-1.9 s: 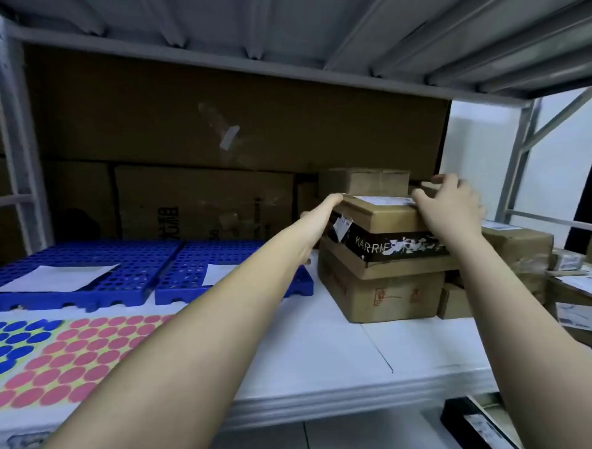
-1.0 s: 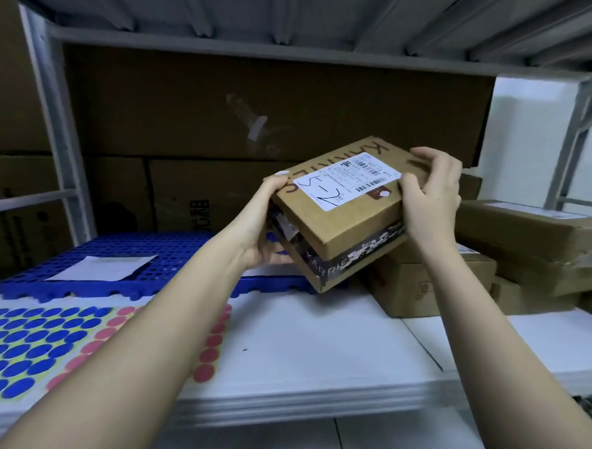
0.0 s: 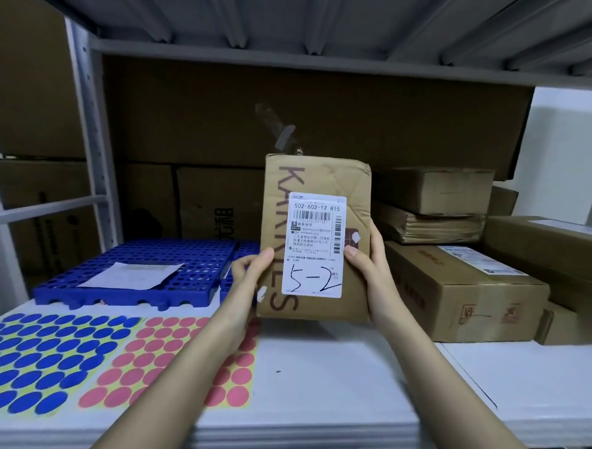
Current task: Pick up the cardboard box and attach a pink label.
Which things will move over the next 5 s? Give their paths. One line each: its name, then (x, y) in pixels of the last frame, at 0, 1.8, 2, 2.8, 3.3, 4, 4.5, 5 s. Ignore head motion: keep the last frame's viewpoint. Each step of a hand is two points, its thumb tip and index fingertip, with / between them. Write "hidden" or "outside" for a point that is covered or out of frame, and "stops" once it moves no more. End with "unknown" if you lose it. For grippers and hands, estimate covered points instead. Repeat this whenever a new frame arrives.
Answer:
KARRIES cardboard box with black tape: (315, 238) hidden (343, 299) (356, 300) stops

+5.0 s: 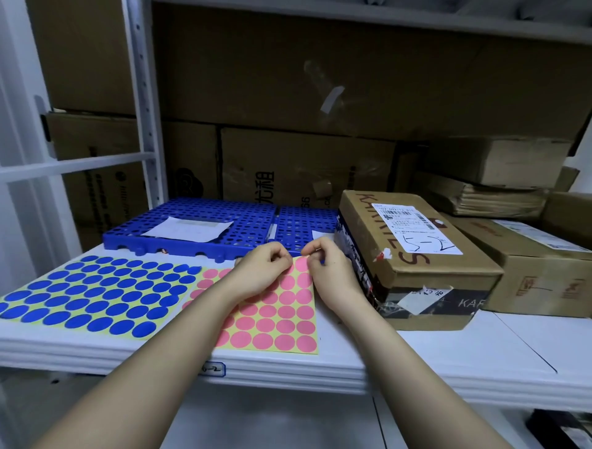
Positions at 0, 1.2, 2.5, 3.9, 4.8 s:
round pink sticker: (301, 264) (296, 265) (311, 203) (412, 255) (405, 257)
left hand: (293, 256)/(294, 266) (285, 252)/(285, 266) (304, 194)/(314, 202) (407, 245)/(411, 246) (399, 243)/(399, 236)
right hand: (315, 259)/(302, 253) (297, 256)/(298, 254) (322, 195)/(321, 196) (407, 244)/(420, 258) (410, 243)/(418, 234)

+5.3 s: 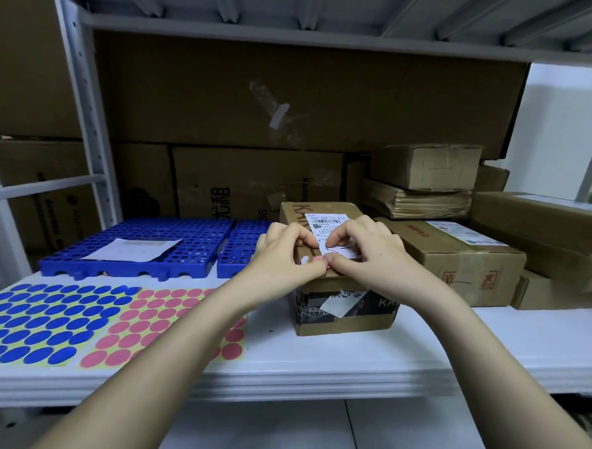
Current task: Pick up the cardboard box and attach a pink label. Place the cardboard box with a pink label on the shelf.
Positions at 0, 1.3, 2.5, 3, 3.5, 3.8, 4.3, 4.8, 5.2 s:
KARRIES cardboard box with black tape: (339, 278) (322, 216) (118, 200) (124, 211) (128, 210) (128, 210) (134, 211) stops
round pink sticker: (322, 262) (298, 230) (86, 179) (89, 189) (91, 190) (90, 189) hidden hidden hidden
left hand: (331, 259)/(322, 246) (303, 224)/(288, 192) (80, 176)/(96, 197) (79, 179)/(95, 205) (80, 210)/(87, 214) (86, 217)/(78, 221) (116, 191)/(94, 166) (275, 196)/(252, 191) (371, 214)/(340, 211)
right hand: (321, 252)/(327, 244) (365, 219)/(367, 203) (125, 172)/(161, 191) (127, 217)/(163, 204) (130, 215)/(163, 204) (137, 222)/(161, 206) (171, 194)/(175, 182) (277, 192)/(268, 193) (415, 206)/(418, 194)

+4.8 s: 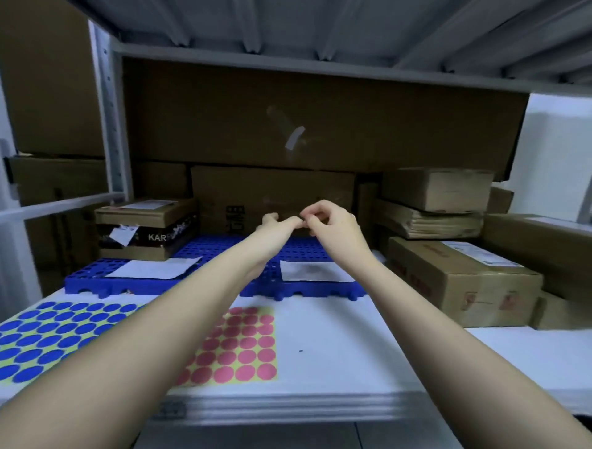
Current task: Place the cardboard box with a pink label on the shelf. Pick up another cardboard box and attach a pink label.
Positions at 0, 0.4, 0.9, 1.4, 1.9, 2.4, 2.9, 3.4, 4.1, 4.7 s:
cardboard box with red Chinese print: (464, 280) (464, 280) (441, 282) (441, 284) (447, 288) (444, 292) (438, 288) (357, 252) (323, 254) (319, 258)
left hand: (304, 218)/(277, 212) (395, 236)/(361, 232) (441, 251)/(418, 265) (466, 255)/(448, 272) (459, 260)/(463, 283) (451, 264)/(456, 285) (438, 283)/(417, 269) (347, 288)/(325, 253) (323, 286)/(288, 250) (320, 288)/(284, 253)
right hand: (307, 214)/(297, 215) (437, 229)/(439, 217) (504, 258)/(520, 251) (508, 263)/(520, 256) (525, 255)/(521, 257) (529, 261)/(522, 265) (547, 278)/(531, 274) (434, 292)/(429, 261) (383, 305)/(403, 259) (374, 319)/(400, 259)

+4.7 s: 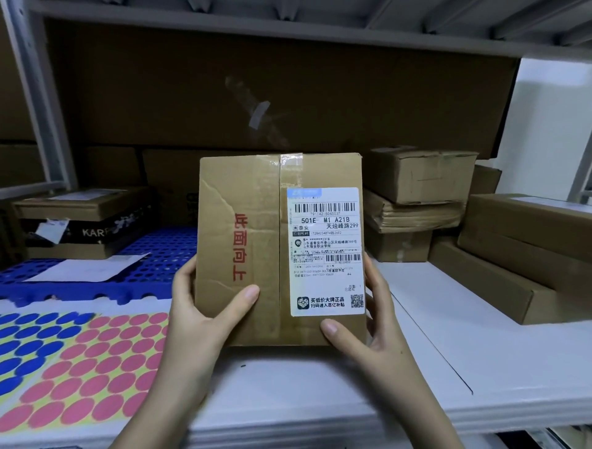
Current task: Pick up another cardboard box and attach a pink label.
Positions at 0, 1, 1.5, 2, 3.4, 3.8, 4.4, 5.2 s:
cardboard box with red Chinese print: (280, 250) (313, 266) (323, 285) (324, 290) (333, 293) stops
round pink sticker: hidden hidden hidden hidden hidden hidden (209, 323) (180, 250)
left hand: (254, 293)/(217, 249) (245, 279)/(255, 254) (249, 276)/(241, 272) (264, 276)/(262, 264) (195, 328)/(209, 308) (189, 333)/(201, 312) (192, 329)/(203, 310) (153, 251)/(172, 256)
right hand: (321, 330)/(356, 253) (379, 299)/(363, 259) (390, 288)/(367, 277) (391, 284)/(369, 279) (213, 324)/(205, 296) (209, 318)/(207, 308) (214, 307)/(213, 307) (173, 240)/(178, 229)

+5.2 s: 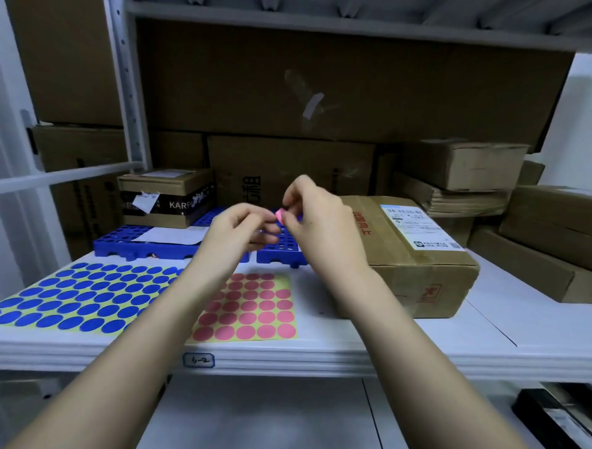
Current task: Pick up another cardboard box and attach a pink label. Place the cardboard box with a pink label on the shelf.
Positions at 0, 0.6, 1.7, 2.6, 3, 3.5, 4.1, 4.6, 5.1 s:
cardboard box with red Chinese print: (407, 255) (407, 255) (407, 255) (407, 255) (397, 257) (391, 231) (312, 205) (237, 194) (226, 198)
round pink sticker: (280, 216) (413, 208) (409, 255) (405, 253) (405, 254) (400, 246) (317, 202) (236, 175) (229, 177)
left hand: (261, 215)/(278, 219) (416, 202)/(414, 211) (412, 241)/(399, 244) (401, 230)/(391, 213) (356, 229)/(351, 239) (351, 222)/(339, 212) (264, 201)/(259, 201) (206, 184)/(189, 190) (192, 199)/(186, 185)
right hand: (282, 206)/(286, 198) (422, 200)/(423, 203) (412, 246)/(417, 256) (417, 231)/(417, 221) (446, 237)/(424, 246) (451, 229)/(419, 223) (357, 195)/(340, 201) (247, 182)/(275, 188) (230, 198)/(260, 193)

